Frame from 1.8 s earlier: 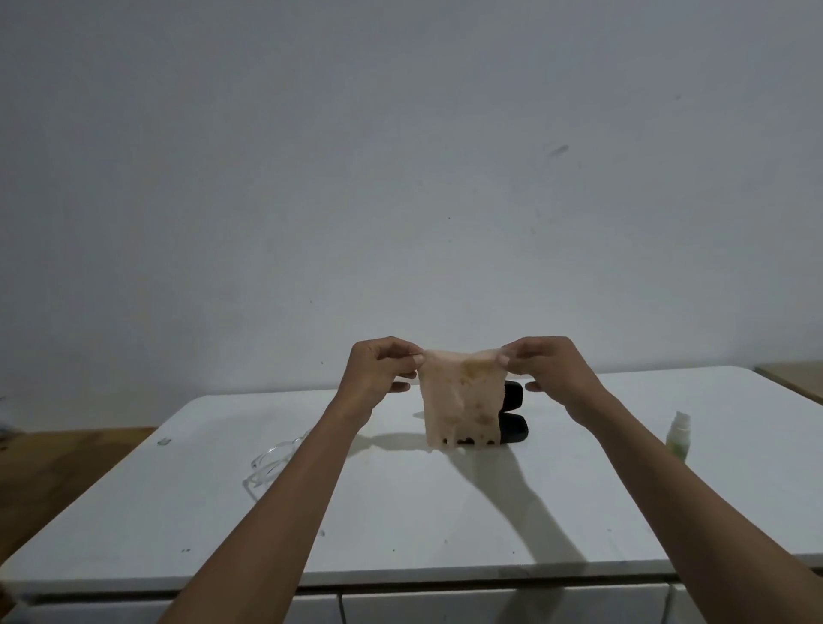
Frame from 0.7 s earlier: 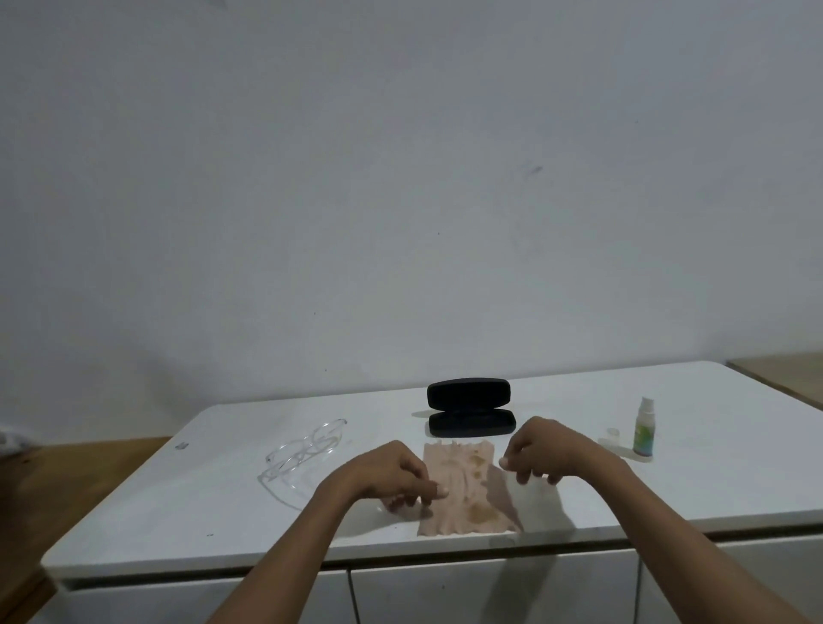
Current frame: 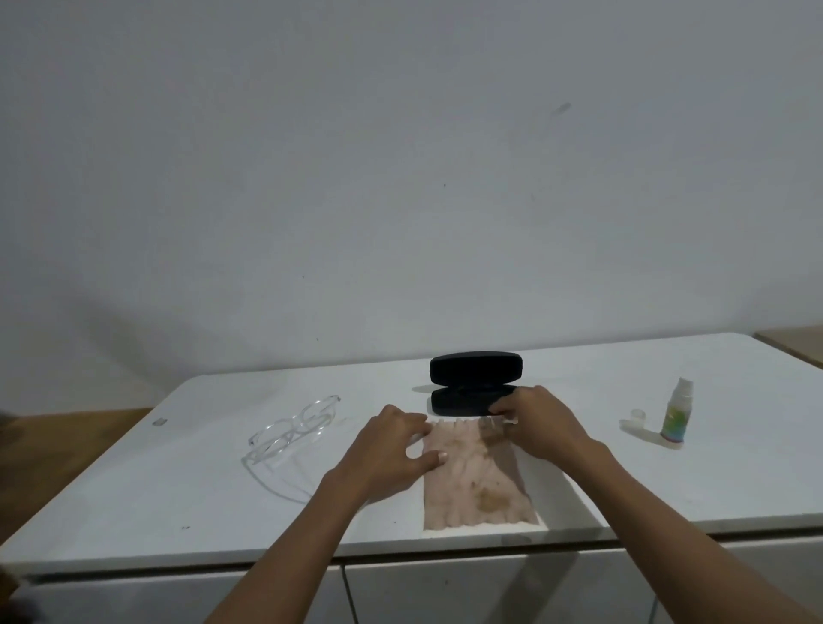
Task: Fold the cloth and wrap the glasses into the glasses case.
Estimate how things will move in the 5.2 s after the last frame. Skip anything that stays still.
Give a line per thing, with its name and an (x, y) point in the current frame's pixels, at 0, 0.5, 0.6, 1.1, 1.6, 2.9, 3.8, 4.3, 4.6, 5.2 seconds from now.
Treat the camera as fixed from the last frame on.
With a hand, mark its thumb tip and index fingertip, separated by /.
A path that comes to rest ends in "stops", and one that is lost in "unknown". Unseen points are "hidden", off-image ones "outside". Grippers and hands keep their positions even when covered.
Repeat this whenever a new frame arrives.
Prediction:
clear-framed glasses: (293, 428) (293, 428) (293, 428) (270, 439) (270, 434) (465, 462) stops
left hand: (448, 451)/(434, 436) (426, 446)/(414, 419) (398, 436)/(390, 419) (249, 473)/(266, 447) (250, 439)/(255, 435) (415, 447)/(412, 438) (432, 426)/(423, 427) (422, 419)/(424, 417) (407, 435)/(427, 429) (389, 441)/(415, 442)
right hand: (505, 426)/(492, 423) (482, 434)/(472, 426) (449, 430)/(441, 423) (315, 422)/(309, 402) (324, 404)/(317, 400) (515, 426)/(510, 426) (500, 424)/(499, 425) (517, 414)/(495, 410) (508, 419)/(496, 429) (508, 413)/(509, 431)

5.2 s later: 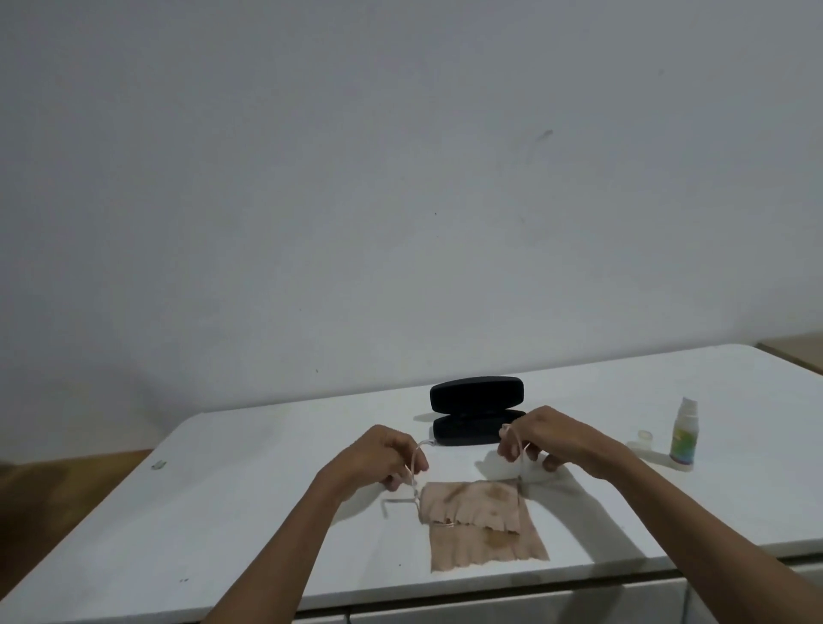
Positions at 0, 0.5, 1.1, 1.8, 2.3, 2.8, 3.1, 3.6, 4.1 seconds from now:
beige cleaning cloth: (480, 521) (478, 526) (476, 518) (473, 499) (472, 500) (474, 501) (476, 500) (480, 512) (479, 509)
left hand: (391, 477)/(417, 477) (433, 560)/(433, 543) (431, 542)/(435, 546) (418, 495)/(426, 500) (440, 505)/(427, 477) (414, 479)/(423, 471) (409, 474)/(427, 460) (419, 476)/(429, 465) (436, 486)/(452, 470)
right hand: (511, 442)/(513, 461) (535, 520)/(534, 523) (526, 532)/(525, 535) (508, 471)/(528, 487) (509, 481)/(517, 483) (520, 460)/(519, 455) (516, 456)/(513, 454) stops

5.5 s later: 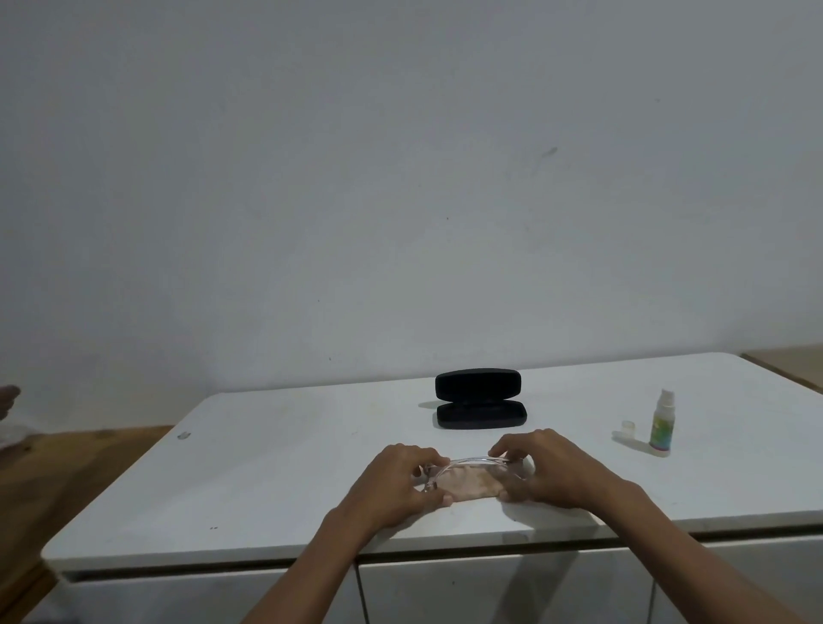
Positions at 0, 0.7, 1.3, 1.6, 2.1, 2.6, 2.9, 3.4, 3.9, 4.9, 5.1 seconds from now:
beige cleaning cloth: (469, 484) (479, 417) (476, 403) (476, 410) (475, 411) (475, 410) (477, 410) (478, 411) (477, 411) (478, 414) hidden
clear-framed glasses: (472, 468) (480, 406) (479, 394) (479, 402) (477, 404) (477, 401) (479, 402) (479, 401) (478, 401) (478, 406) hidden
left hand: (454, 495)/(450, 461) (457, 428)/(461, 402) (458, 414)/(462, 388) (461, 416)/(466, 403) (461, 416)/(466, 399) (454, 409)/(461, 398) (454, 417)/(456, 417) (450, 416)/(453, 415) (446, 416)/(450, 413) (452, 391)/(455, 387) (447, 414)/(450, 402)
right hand: (496, 487)/(488, 454) (510, 425)/(496, 397) (503, 407)/(492, 381) (498, 401)/(495, 400) (497, 402)/(489, 397) (499, 405)/(498, 405) (513, 414)/(503, 413) (519, 411)/(512, 415) (516, 409)/(515, 416) (500, 394)/(497, 389) (508, 420)/(502, 404)

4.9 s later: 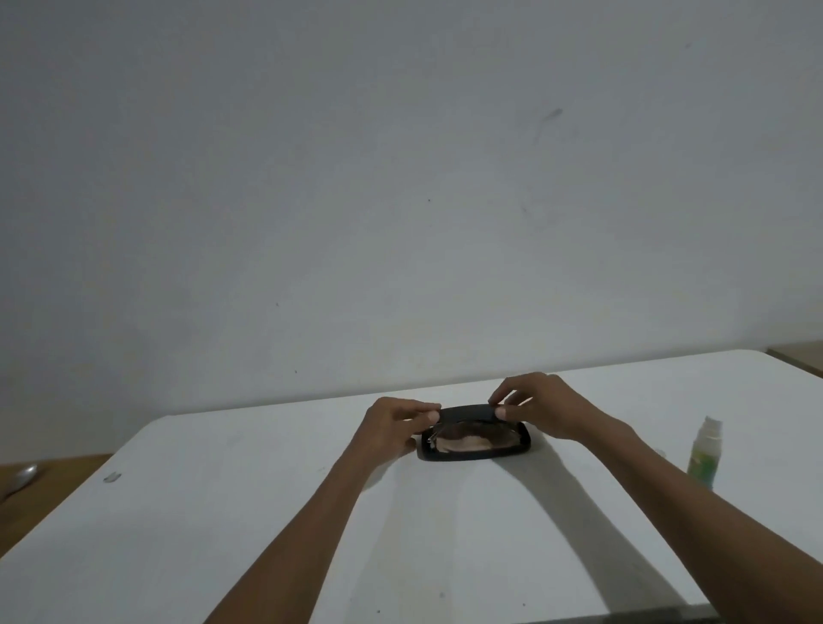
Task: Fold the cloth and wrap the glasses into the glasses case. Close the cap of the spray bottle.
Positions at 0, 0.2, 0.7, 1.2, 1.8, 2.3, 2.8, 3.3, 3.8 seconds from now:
black glasses case: (472, 431) (472, 437) (467, 436) (447, 394) stops
small clear bottle cap: (656, 459) (656, 459) (656, 459) (656, 459) (656, 459) (656, 459) (656, 459) (670, 398) (705, 415)
left hand: (439, 416)/(442, 410) (433, 443)/(437, 428) (439, 458)/(436, 422) (424, 412)/(422, 389) (416, 410)/(419, 385) (511, 401)/(500, 370) (666, 474)/(671, 442) (682, 410)/(674, 396) (707, 434)/(713, 412)
right hand: (497, 418)/(494, 411) (508, 449)/(500, 428) (500, 453)/(494, 421) (475, 404)/(471, 385) (480, 395)/(466, 373) (542, 374)/(538, 349) (690, 431)/(702, 409) (682, 466)/(695, 458) (683, 464)/(691, 457)

